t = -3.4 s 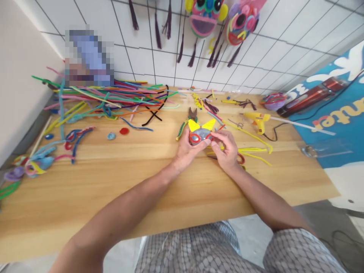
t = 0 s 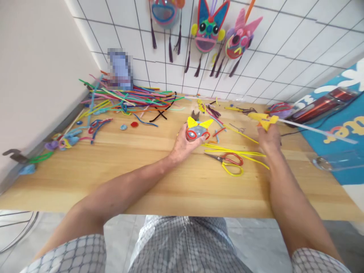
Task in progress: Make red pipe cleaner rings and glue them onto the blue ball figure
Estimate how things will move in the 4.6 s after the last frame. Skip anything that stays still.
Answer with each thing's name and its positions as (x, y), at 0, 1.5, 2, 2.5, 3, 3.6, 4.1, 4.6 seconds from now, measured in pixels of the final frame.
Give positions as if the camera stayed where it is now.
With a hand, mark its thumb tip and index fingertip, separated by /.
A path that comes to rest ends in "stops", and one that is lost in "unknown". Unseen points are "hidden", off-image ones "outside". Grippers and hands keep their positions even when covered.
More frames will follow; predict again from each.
yellow hot glue gun: (264, 121) (227, 130) (227, 130) (226, 130) (227, 130) (226, 130) (228, 130) (232, 129)
left hand: (207, 136)/(195, 128) (202, 129)/(202, 129) stops
right hand: (258, 127)/(260, 124) (225, 137)/(224, 133) (225, 136)/(224, 133) (226, 137)/(224, 132) (226, 137)/(224, 131) (226, 137)/(223, 132) (226, 137)/(224, 132) (224, 135)/(224, 132)

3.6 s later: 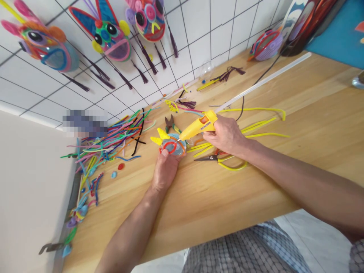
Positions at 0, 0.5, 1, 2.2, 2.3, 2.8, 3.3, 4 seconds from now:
yellow hot glue gun: (200, 125) (201, 125) (204, 122) (238, 86) stops
left hand: (167, 148)/(172, 142) (166, 147)/(172, 140) (167, 148)/(172, 141) (168, 148)/(171, 140) (167, 149)/(171, 140) (170, 152)/(174, 144) (173, 154)/(175, 145) (174, 153)/(175, 147)
right hand: (207, 130)/(202, 125) (207, 129)/(202, 125) (203, 129)/(203, 125) (190, 138)/(197, 124) (176, 149)/(185, 132) (174, 150)/(181, 137) (176, 150)/(182, 138) (180, 152)/(177, 145)

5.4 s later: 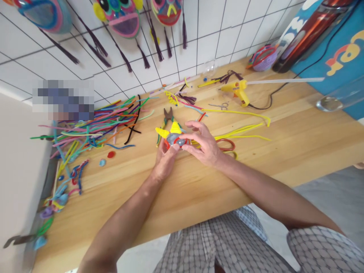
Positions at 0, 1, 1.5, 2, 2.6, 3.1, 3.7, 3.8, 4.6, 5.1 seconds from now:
left hand: (178, 144)/(175, 136) (183, 143)/(173, 134) (183, 143)/(171, 136) (183, 143)/(172, 136) (182, 152)/(168, 133) (184, 157)/(161, 132) (184, 155)/(165, 134) (184, 155)/(165, 133) (186, 146)/(169, 133) (189, 145)/(166, 133)
right hand: (182, 146)/(178, 138) (186, 143)/(182, 137) (187, 142)/(182, 136) (186, 144)/(179, 137) (188, 150)/(174, 146) (188, 153)/(176, 146) (187, 152)/(178, 147) (188, 152)/(179, 147) (189, 144)/(178, 138) (188, 145)/(181, 139)

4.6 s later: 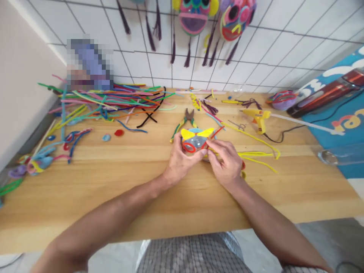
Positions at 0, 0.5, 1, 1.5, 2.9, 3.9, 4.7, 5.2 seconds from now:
left hand: (207, 150)/(190, 132) (210, 150)/(188, 131) (204, 149)/(190, 139) (202, 148)/(191, 138) (201, 148)/(190, 136) (202, 146)/(191, 137) stops
right hand: (209, 150)/(204, 140) (206, 150)/(204, 142) (206, 151)/(201, 139) (205, 150)/(200, 140) (204, 149)/(198, 142) (204, 148)/(200, 140) (204, 147)/(200, 140) (201, 146)/(196, 138)

